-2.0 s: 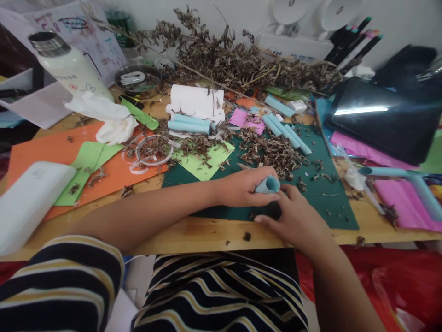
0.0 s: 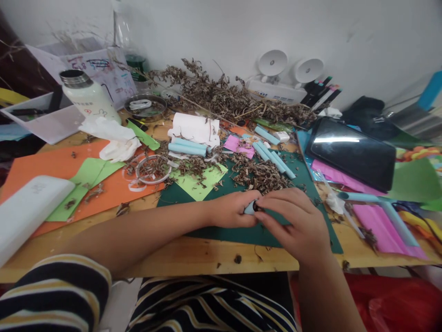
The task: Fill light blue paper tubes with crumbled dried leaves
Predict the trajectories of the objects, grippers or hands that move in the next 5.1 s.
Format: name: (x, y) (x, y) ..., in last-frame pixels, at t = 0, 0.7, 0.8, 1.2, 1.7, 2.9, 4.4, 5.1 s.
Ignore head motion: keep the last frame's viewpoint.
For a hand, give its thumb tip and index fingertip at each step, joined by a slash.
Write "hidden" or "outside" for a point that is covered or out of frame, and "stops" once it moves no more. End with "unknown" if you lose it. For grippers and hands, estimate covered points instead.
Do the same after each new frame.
bunch of crumbled dried leaves: hidden hidden hidden hidden hidden hidden (264, 194) (259, 205)
right hand: (261, 211)/(258, 207) (266, 220)/(266, 213) (265, 217)/(262, 216) (258, 202)/(255, 205) (267, 217)/(270, 209) (249, 217)/(248, 205) (262, 206)/(264, 211) (276, 215)/(274, 213)

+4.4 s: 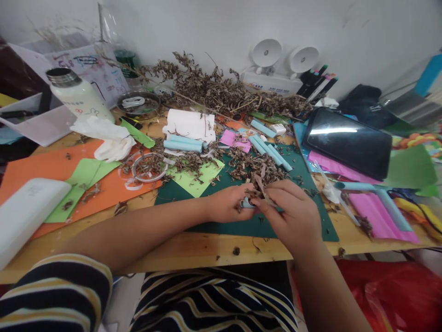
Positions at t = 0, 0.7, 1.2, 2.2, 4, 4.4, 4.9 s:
bunch of crumbled dried leaves: (259, 187) (255, 198) hidden hidden hidden hidden hidden
left hand: (253, 211)/(253, 207) (259, 212)/(253, 203) (253, 214)/(261, 199) (256, 210)/(253, 202) stops
right hand: (257, 198)/(259, 203) (272, 208)/(270, 205) (240, 211)/(236, 198) (263, 209)/(250, 192) (287, 204)/(284, 189) (261, 199)/(265, 186) (285, 192)/(282, 187)

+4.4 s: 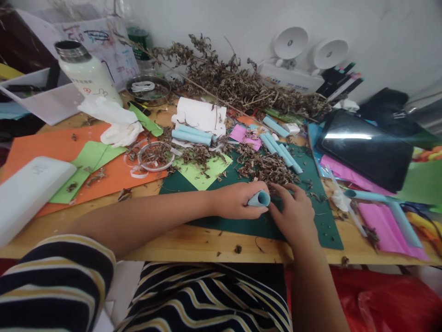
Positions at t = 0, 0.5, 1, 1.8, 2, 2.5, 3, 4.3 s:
pinch of dried leaves: hidden (290, 193) (259, 198) (289, 202) (268, 197) (267, 199) hidden hidden
right hand: (267, 199)/(272, 185) (296, 194)/(293, 189) (263, 212)/(260, 202) (272, 198)/(269, 194) (277, 196)/(266, 186) (286, 197)/(303, 200) (264, 208)/(257, 197) (273, 202)/(264, 184)

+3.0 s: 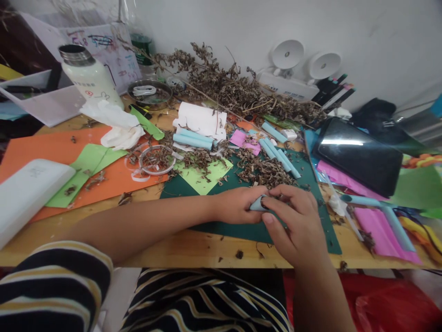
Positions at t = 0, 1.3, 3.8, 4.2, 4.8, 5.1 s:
right hand: (267, 212)/(260, 202) (277, 207)/(268, 189) unknown

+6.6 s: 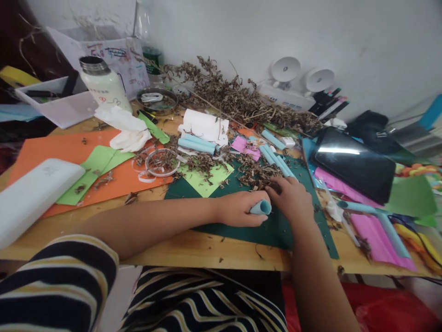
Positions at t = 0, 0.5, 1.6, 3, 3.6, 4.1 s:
pinch of dried leaves: hidden (285, 181) (263, 205) hidden hidden hidden
pinch of dried leaves: hidden hidden hidden (266, 183) (295, 179) (264, 202)
right hand: (270, 186)/(272, 180) (287, 183)/(284, 180) (268, 214)/(265, 210) (272, 187)/(276, 180) (294, 183)/(296, 178) (271, 209)/(268, 206)

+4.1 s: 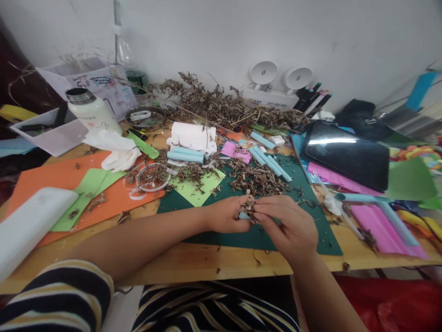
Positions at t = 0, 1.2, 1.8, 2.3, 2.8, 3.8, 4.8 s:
left hand: (248, 223)/(251, 215) (251, 224)/(251, 215) (254, 224)/(255, 212) (253, 226)/(259, 216) (255, 231)/(256, 221) (254, 219)/(252, 213) (250, 225)/(256, 213)
right hand: (258, 213)/(254, 211) (256, 219)/(250, 218) (248, 228)/(249, 224) (242, 215)/(241, 208) (254, 220)/(254, 221) (258, 216)/(264, 209) (260, 222)/(248, 205)

